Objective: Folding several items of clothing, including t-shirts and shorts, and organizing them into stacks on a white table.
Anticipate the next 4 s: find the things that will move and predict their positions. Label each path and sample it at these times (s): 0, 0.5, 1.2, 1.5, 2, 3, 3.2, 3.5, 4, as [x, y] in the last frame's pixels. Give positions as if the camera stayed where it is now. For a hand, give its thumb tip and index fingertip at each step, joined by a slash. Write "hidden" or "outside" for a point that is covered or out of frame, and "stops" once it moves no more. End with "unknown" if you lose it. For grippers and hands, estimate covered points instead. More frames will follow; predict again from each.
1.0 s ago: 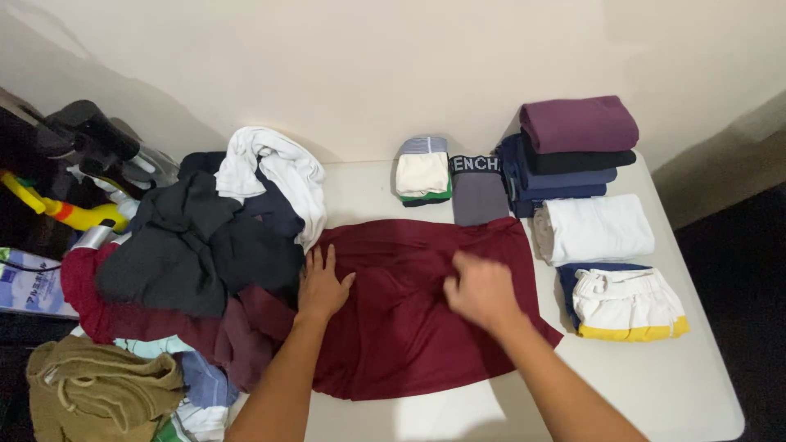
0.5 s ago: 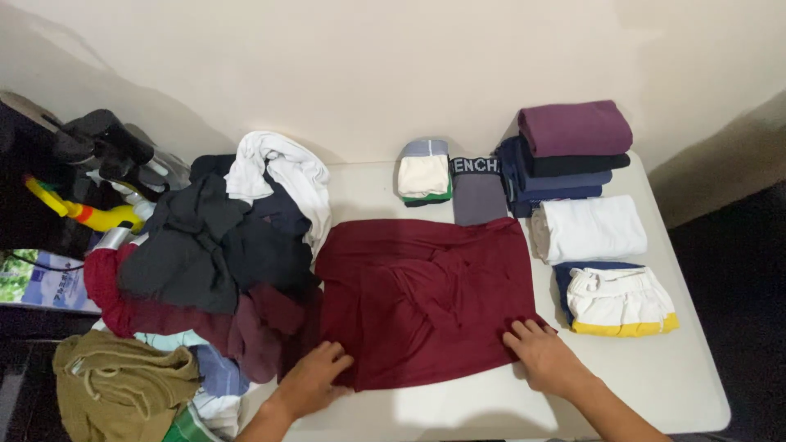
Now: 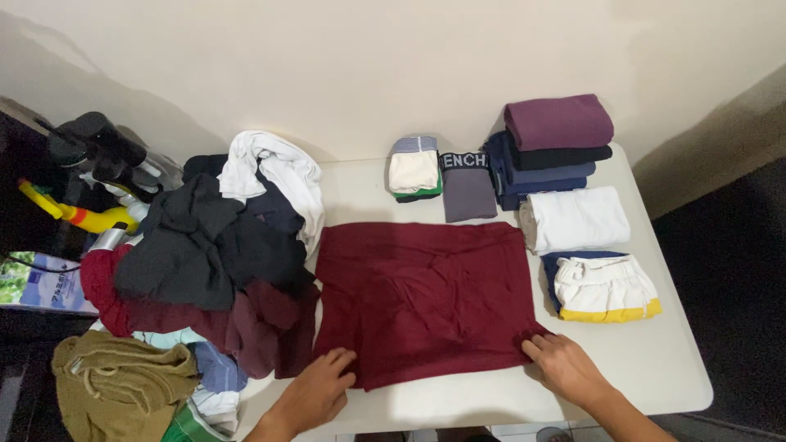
maroon t-shirt: [426, 304] [432, 291] [432, 258] [430, 258] [426, 261] [430, 259] [432, 263] [425, 259] [395, 256]
left hand: [342, 394]/[347, 384] [332, 308]/[341, 298] [384, 244]/[373, 232] [375, 251]/[365, 242] [361, 236]/[357, 239] [369, 257]/[362, 235] [418, 276]/[424, 257] [460, 289]/[456, 268] [433, 246]/[443, 251]
right hand: [529, 368]/[524, 346] [550, 305]/[548, 295] [494, 236]/[488, 219] [491, 243]/[491, 237] [494, 230]/[501, 228] [508, 266]/[510, 244] [504, 265]/[535, 251] [508, 255]/[527, 253] [446, 288]/[435, 261]

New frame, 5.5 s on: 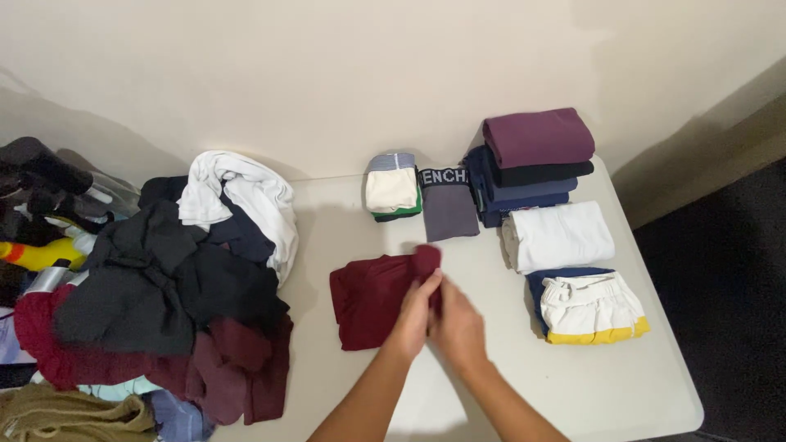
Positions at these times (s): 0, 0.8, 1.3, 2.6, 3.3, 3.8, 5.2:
maroon t-shirt: [383, 298] [391, 296] [402, 298] [407, 298] [416, 300] [409, 295] [592, 215]
left hand: [435, 274]/[433, 275] [413, 283]/[402, 265] [409, 297]/[396, 271] [389, 296]/[375, 279] [391, 253]/[385, 256] [395, 297]/[387, 274] [572, 247]/[582, 209]
right hand: [437, 308]/[450, 279] [435, 332]/[419, 288] [438, 297]/[457, 297] [410, 353]/[411, 340] [449, 308]/[454, 329] [404, 331]/[411, 295] [604, 229]/[614, 230]

